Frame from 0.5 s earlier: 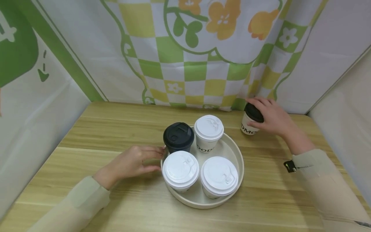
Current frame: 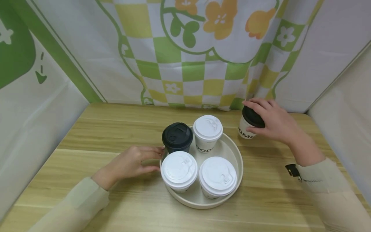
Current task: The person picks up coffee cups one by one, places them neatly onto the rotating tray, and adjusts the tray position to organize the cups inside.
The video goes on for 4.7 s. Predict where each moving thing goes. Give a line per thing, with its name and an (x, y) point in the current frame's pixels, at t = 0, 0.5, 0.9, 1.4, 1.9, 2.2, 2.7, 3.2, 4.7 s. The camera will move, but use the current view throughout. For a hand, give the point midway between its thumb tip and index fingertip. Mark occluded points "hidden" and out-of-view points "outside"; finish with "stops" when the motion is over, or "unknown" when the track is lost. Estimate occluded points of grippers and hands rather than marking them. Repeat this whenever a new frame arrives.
white coffee cup with black lid: (250, 122) (253, 129) (254, 133) (254, 135) (256, 137) (256, 137) (256, 140) stops
left hand: (156, 163) (156, 163) (156, 163) (157, 161) (160, 168) (159, 168) (158, 164) (157, 172) (159, 170)
right hand: (238, 117) (240, 123) (242, 127) (241, 130) (243, 131) (244, 133) (244, 135) stops

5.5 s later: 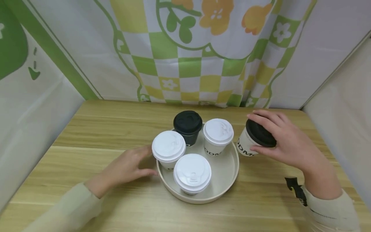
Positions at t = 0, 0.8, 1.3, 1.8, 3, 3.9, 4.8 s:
white coffee cup with black lid: (255, 137) (255, 138) (257, 139) (256, 148) (221, 171) (217, 172) (217, 175)
left hand: (154, 160) (156, 172) (155, 164) stops
right hand: (243, 133) (243, 133) (244, 134) (240, 144) (206, 173) (203, 178) (203, 180)

